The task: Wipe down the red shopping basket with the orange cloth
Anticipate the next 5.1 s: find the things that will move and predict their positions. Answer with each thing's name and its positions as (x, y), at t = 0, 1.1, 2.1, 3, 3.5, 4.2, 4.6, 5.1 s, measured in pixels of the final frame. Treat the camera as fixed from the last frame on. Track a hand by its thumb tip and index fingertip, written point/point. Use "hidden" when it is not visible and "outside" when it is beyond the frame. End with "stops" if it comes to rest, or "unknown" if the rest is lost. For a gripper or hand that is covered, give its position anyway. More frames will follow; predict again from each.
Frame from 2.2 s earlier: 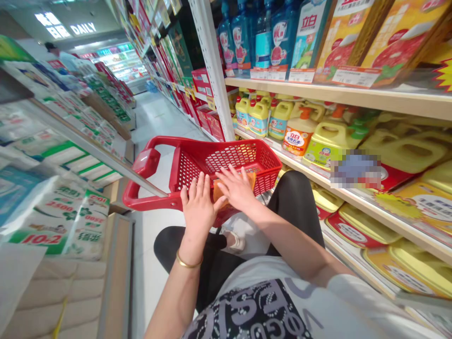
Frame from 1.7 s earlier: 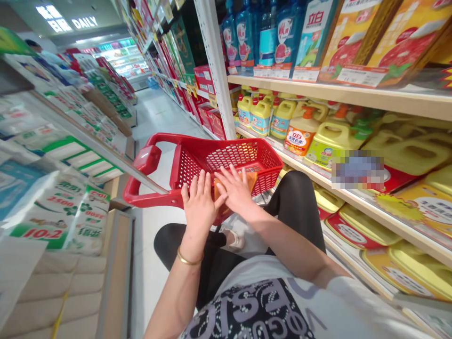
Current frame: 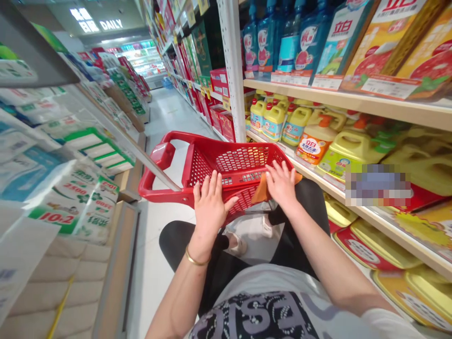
orange cloth: (276, 184) (248, 188) (276, 185) (248, 187) (261, 189) (275, 188) (263, 188) (244, 188)
right hand: (265, 174)/(263, 167) (232, 184)/(228, 174) (263, 175)/(263, 165) (229, 184)/(226, 172) (248, 180)/(259, 166) (260, 173)/(259, 172) (252, 177)/(250, 175) (223, 184)/(222, 177)

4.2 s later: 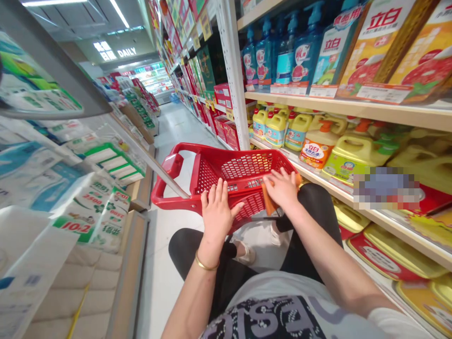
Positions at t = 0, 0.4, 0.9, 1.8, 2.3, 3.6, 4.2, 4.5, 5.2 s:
orange cloth: (280, 192) (269, 193) (250, 193) (277, 191) (254, 195) (255, 193) (267, 194) (251, 195) (253, 196)
right hand: (265, 179)/(264, 177) (256, 182)/(255, 180) (229, 190)/(228, 183) (268, 177)/(265, 175) (239, 190)/(237, 180) (241, 186)/(238, 181) (253, 183)/(251, 181) (231, 190)/(229, 186) (240, 188)/(240, 184)

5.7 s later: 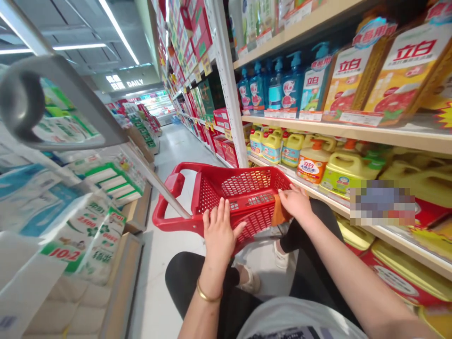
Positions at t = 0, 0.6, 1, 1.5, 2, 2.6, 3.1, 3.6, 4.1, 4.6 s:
orange cloth: (287, 206) (257, 216) (282, 210) (264, 215) (258, 214) (272, 214) (287, 208) (255, 219) (279, 212) (257, 217)
right hand: (280, 193)/(279, 199) (243, 209)/(242, 205) (272, 195)/(270, 191) (253, 203)/(251, 199) (247, 207)/(245, 203) (261, 200)/(258, 199) (278, 194)/(274, 193) (243, 209)/(239, 203) (269, 199)/(266, 195) (248, 206)/(245, 203)

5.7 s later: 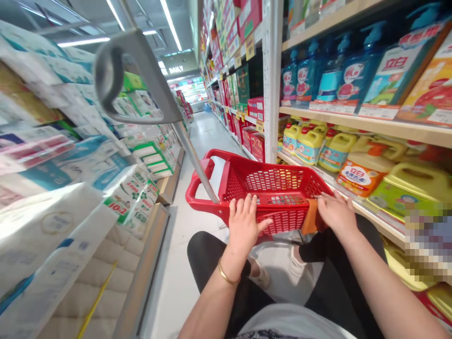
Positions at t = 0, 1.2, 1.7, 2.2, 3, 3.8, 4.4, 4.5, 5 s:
orange cloth: (322, 214) (278, 215) (276, 215) (280, 214) (276, 212) (282, 213) (277, 211) (279, 213) (287, 212)
right hand: (322, 198)/(314, 197) (273, 207)/(267, 194) (266, 206)/(265, 190) (269, 199)/(271, 185) (261, 200)/(259, 191) (271, 198)/(268, 191) (265, 200)/(261, 191) (268, 200)/(265, 192) (277, 199)/(274, 192)

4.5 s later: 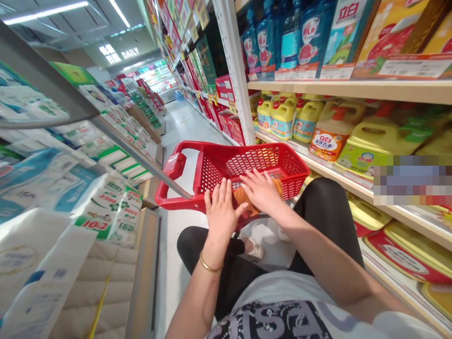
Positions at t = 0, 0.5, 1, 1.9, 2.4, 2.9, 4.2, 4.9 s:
orange cloth: (257, 194) (265, 191) (296, 185) (273, 190) (289, 187) (281, 192) (289, 202) (284, 203)
left hand: (245, 201)/(230, 180) (246, 201)/(230, 179) (246, 200)/(231, 179) (243, 200)/(230, 181) (243, 200)/(231, 182) (246, 192)/(231, 190) (247, 195)/(232, 184) (249, 197)/(236, 189)
right hand: (244, 184)/(241, 176) (253, 181)/(251, 175) (288, 167)/(285, 166) (259, 179)/(258, 176) (281, 172)/(279, 173) (267, 179)/(271, 183) (271, 184)/(272, 179) (266, 185)/(264, 179)

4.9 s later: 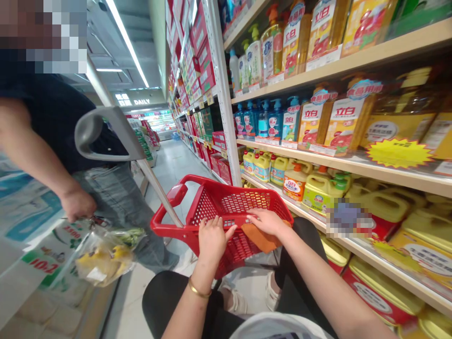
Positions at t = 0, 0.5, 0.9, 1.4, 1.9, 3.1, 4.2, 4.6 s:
orange cloth: (264, 233) (262, 236) (272, 235) (278, 233) (270, 234) (250, 238) (244, 238) (277, 234)
left hand: (236, 225)/(224, 219) (236, 225)/(223, 232) (234, 226)/(223, 224) (234, 230)/(222, 214) stops
right hand: (249, 215)/(248, 212) (248, 220)/(247, 219) (256, 217)/(257, 221) (267, 213)/(267, 210) (261, 217)/(259, 212) (234, 220)/(236, 209) (235, 234)/(229, 219) (271, 218)/(269, 211)

